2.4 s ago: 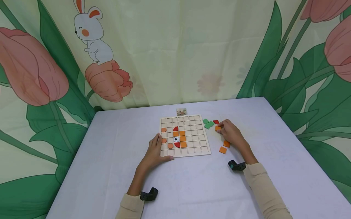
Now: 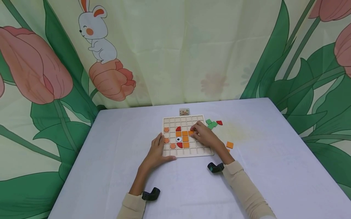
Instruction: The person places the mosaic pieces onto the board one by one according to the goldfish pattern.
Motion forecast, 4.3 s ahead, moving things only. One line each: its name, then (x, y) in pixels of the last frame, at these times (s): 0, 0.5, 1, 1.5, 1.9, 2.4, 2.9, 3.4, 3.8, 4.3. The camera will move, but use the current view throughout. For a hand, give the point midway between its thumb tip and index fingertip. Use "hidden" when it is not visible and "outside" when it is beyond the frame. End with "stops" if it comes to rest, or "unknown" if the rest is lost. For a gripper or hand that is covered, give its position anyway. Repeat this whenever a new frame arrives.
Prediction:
orange square tile: (230, 145) (230, 145) (230, 144) (229, 144) (230, 142) (229, 141) (228, 141) (223, 137) (210, 137) (198, 138)
right hand: (193, 133) (197, 132) (214, 137) (227, 145) (231, 144) (231, 144) (230, 143) (224, 138) (212, 139) (198, 141)

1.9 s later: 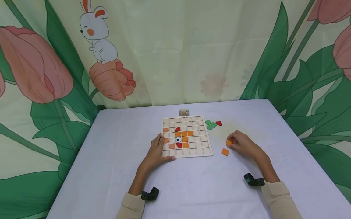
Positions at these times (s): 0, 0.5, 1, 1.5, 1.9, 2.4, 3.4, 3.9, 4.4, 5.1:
orange square tile: (229, 143) (228, 142) (227, 142) (222, 138) (209, 138) (197, 139) (191, 139) stops
right hand: (230, 145) (230, 144) (229, 144) (224, 139) (211, 140) (198, 141) (192, 140) (192, 140) (195, 138) (213, 144)

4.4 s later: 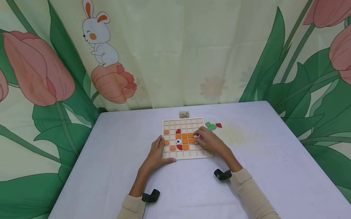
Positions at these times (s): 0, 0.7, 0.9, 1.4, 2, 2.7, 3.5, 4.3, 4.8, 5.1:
orange square tile: (226, 154) (226, 154) (226, 154) (224, 153) (225, 149) (215, 146) (194, 146) stops
right hand: (196, 139) (214, 146) (216, 148) (221, 155) (226, 151) (217, 148) (195, 149) (193, 149) (196, 142) (205, 133)

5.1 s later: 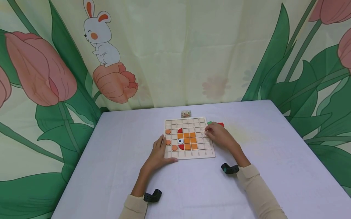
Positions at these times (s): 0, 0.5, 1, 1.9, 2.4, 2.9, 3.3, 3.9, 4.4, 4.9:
green square tile: (212, 128) (212, 128) (212, 129) (201, 125) (197, 124) stops
right hand: (207, 133) (214, 129) (214, 131) (201, 126) (198, 125) (198, 125) (198, 123) (211, 121) (213, 124) (215, 124)

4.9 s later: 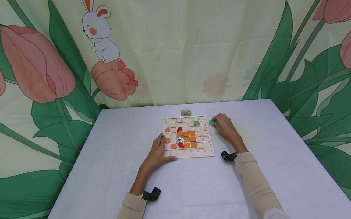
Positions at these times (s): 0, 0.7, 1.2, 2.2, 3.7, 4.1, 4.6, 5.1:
green square tile: (211, 123) (210, 123) (207, 124) (198, 127) stops
right hand: (214, 123) (214, 124) (209, 124) (200, 128) (214, 122) (219, 124) (219, 126) (214, 125)

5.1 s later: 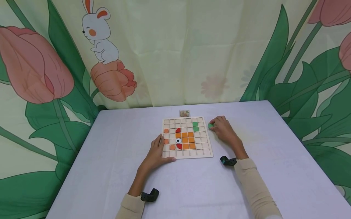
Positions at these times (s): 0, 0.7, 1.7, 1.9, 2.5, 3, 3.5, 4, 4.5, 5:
green square tile: (211, 126) (202, 129) stops
red quarter-circle tile: (222, 124) (222, 124) (222, 124) (222, 124) (222, 124) (220, 126) (220, 127) (214, 130) (206, 136) (201, 143)
right hand: (213, 126) (203, 129) (203, 129) (204, 129) (217, 124) (222, 127) (220, 128) (215, 132) (206, 139) (200, 146)

